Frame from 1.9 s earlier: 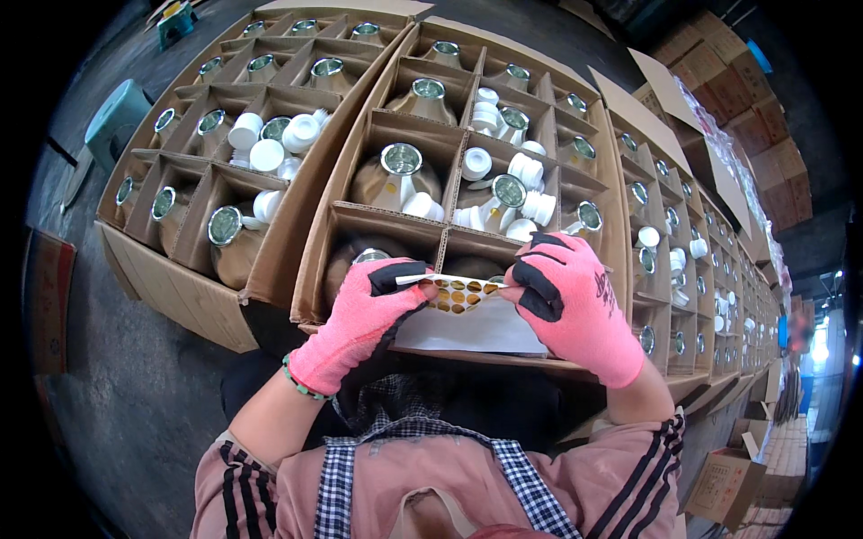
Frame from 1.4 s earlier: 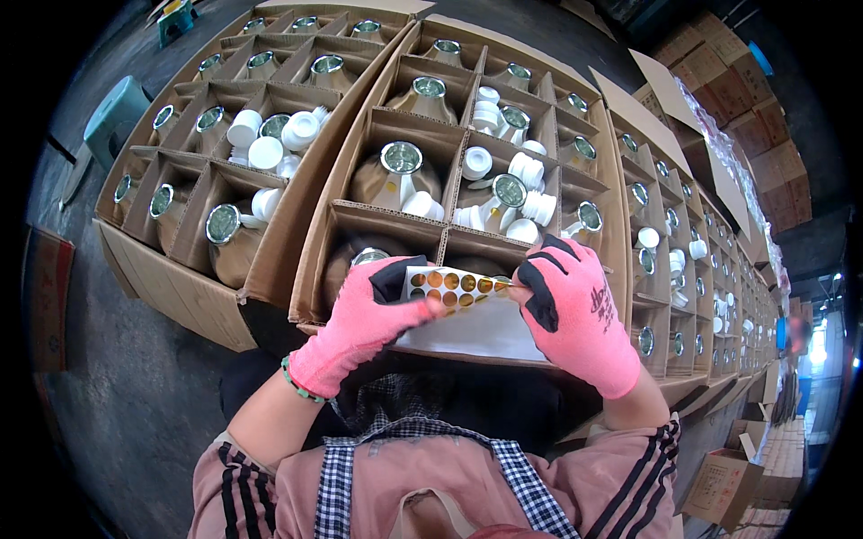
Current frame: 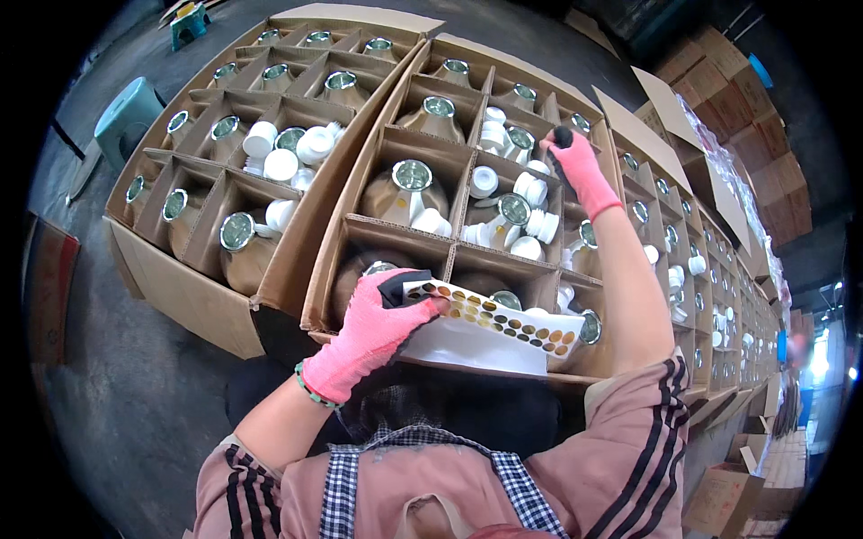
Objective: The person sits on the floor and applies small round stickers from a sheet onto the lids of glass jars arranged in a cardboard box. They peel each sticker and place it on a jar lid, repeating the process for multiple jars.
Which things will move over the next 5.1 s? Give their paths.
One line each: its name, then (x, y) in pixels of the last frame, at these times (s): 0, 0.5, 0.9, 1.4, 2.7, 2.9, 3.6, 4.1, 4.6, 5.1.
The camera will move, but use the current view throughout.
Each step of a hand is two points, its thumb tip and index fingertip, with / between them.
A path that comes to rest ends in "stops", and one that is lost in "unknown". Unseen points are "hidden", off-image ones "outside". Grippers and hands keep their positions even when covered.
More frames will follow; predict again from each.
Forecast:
white sheet of round gold stickers: (488, 327) (485, 332) (486, 327) (471, 324) (464, 325) (466, 329) (463, 322) (489, 326) (481, 319) (480, 316)
right hand: (538, 142)/(541, 141) (512, 157)/(507, 146) (510, 154)/(503, 131) (510, 325)/(536, 289) (503, 301)/(521, 294) (500, 301)/(517, 295) (512, 308)/(510, 291) (440, 129)/(443, 120) (430, 130)/(422, 115) (434, 107)/(444, 100)

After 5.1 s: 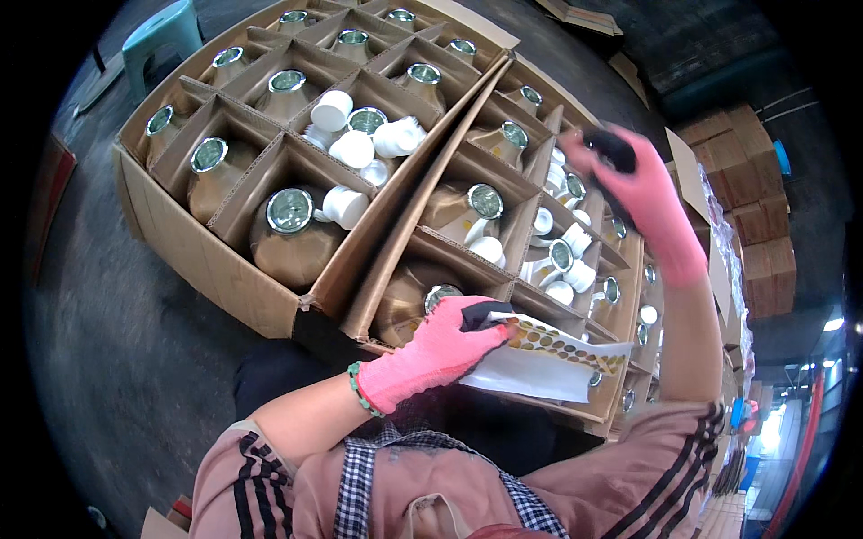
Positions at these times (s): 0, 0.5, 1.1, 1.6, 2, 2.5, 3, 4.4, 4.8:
white sheet of round gold stickers: (542, 357) (532, 358) (525, 359) (520, 358) (490, 336) (372, 278) (367, 294) (473, 324) (523, 381)
left hand: (511, 331)/(510, 321) (515, 335)/(511, 318) (505, 318)/(498, 315) (498, 316)/(494, 316) (394, 288)/(401, 276) (302, 250)/(311, 248) (288, 271)/(287, 264) (449, 325)/(438, 286) (502, 368)/(492, 341)
right hand: (568, 166)/(570, 156) (557, 340)/(566, 332) (557, 345)/(568, 335) (556, 354)/(560, 335) (681, 239)/(685, 232) (636, 200)/(639, 201) (610, 184)/(607, 173) (518, 308)/(525, 289) (550, 349)/(555, 338)

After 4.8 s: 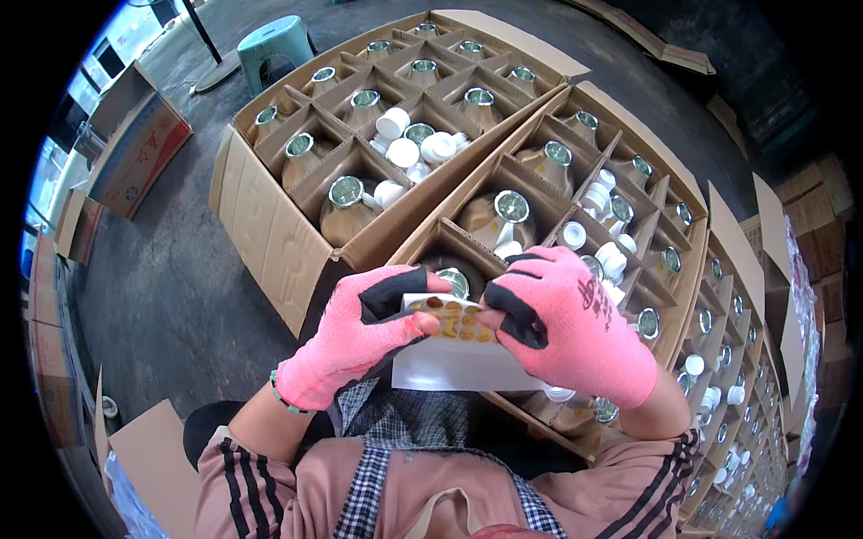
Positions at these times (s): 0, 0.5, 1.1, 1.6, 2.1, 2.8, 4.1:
white sheet of round gold stickers: (458, 342) (465, 379) (453, 372) (467, 311) (471, 309) (475, 305) (452, 307)
left hand: (435, 319)/(441, 299) (443, 343)/(445, 328) (440, 334)/(446, 318) (416, 281)/(419, 271) (421, 282)/(419, 274) (428, 278)/(430, 266) (418, 271)/(424, 265)
right hand: (498, 323)/(499, 309) (505, 348)/(507, 322) (501, 350)/(487, 330) (651, 168)/(656, 167) (630, 179)/(632, 169) (607, 138)/(616, 133) (476, 260)/(475, 246)

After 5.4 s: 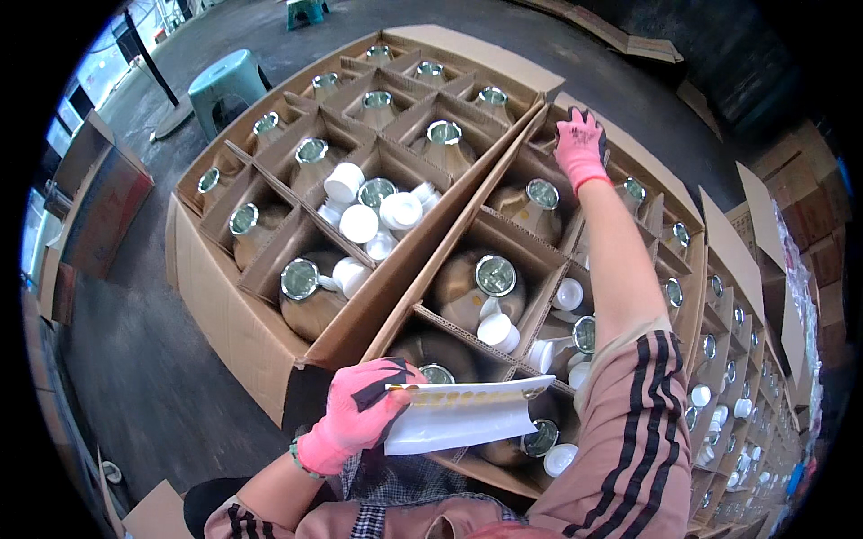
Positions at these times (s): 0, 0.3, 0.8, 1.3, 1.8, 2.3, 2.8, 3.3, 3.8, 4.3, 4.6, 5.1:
white sheet of round gold stickers: (461, 412) (456, 406) (438, 383) (425, 366) (423, 361) (424, 375) (295, 327) (276, 347) (303, 326) (301, 262) (309, 274) (291, 300)
left hand: (410, 396)/(415, 385) (399, 388)/(401, 377) (355, 362)/(354, 343) (349, 345)/(352, 333) (356, 338)/(362, 333) (314, 330)/(333, 328) (268, 281)/(283, 270) (263, 297)/(279, 304) (261, 242)/(271, 239) (240, 216)/(253, 217) (256, 226)/(261, 231) (249, 239)/(272, 251)
right hand: (555, 146)/(559, 128) (590, 155)/(591, 134) outside outside outside/(599, 533) (452, 527)/(453, 491) (290, 393)/(317, 348) (325, 380)/(336, 349) (306, 362)/(311, 333) (285, 337)/(291, 321) (293, 331)/(301, 309) (314, 350)/(331, 321)

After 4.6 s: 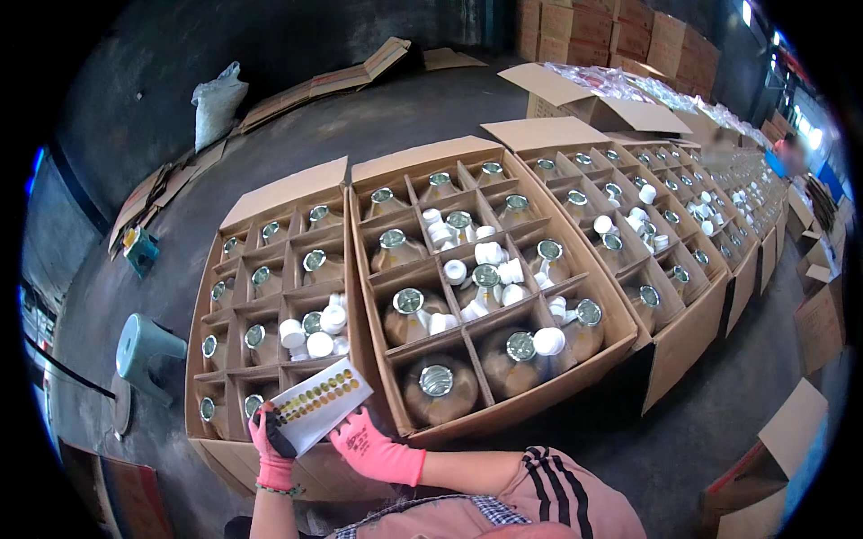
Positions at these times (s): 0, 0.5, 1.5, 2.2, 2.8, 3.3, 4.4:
white sheet of round gold stickers: (320, 404) (323, 413) (292, 478) (277, 481) (305, 492) (300, 489) (279, 473)
left hand: (264, 404)/(269, 406) (269, 408)/(287, 404) (283, 461)/(294, 458) (278, 457)/(296, 461) (295, 468)/(312, 469) (284, 460)/(301, 461) (283, 458)/(294, 456)
right hand: (343, 441)/(335, 426) (364, 436)/(357, 412) (312, 472)/(314, 457) (286, 464)/(276, 457) (339, 424)/(336, 417) (301, 416)/(295, 393) (287, 457)/(280, 443)

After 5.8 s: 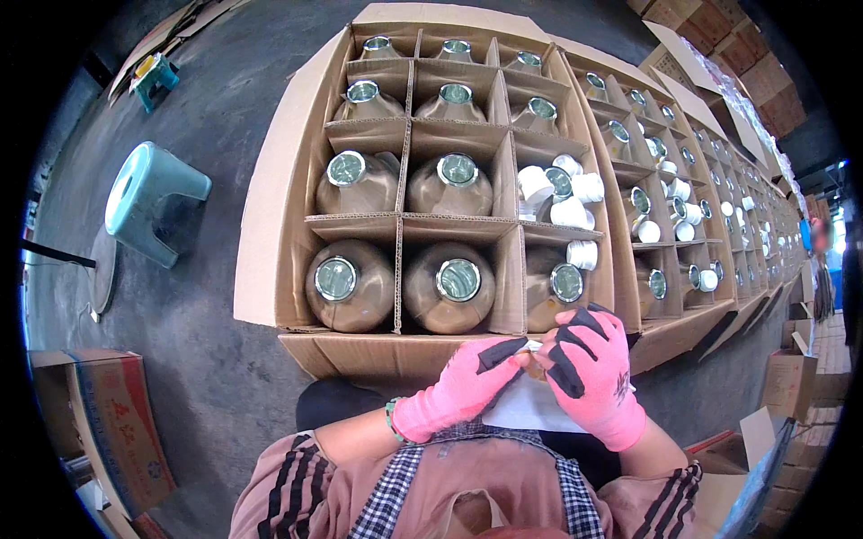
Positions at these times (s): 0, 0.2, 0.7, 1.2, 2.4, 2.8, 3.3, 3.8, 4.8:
white sheet of round gold stickers: (533, 393) (535, 382) (554, 402) (554, 404) (554, 359) (506, 397) (496, 392) (481, 408) (477, 398)
left hand: (521, 358)/(527, 356) (527, 352)/(531, 345) (551, 378)/(555, 353) (552, 377)/(554, 349) (472, 318)/(469, 286) (420, 409)/(416, 386) (439, 413)/(418, 359) (401, 408)/(392, 381) (408, 396)/(397, 371)
right hand: (551, 362)/(554, 355) (560, 361)/(565, 351) (465, 318)/(458, 307) (456, 307)/(446, 293) (625, 341)/(631, 327) (554, 385)/(554, 353) (533, 360)/(543, 342) (520, 368)/(528, 348) (521, 356)/(516, 339)

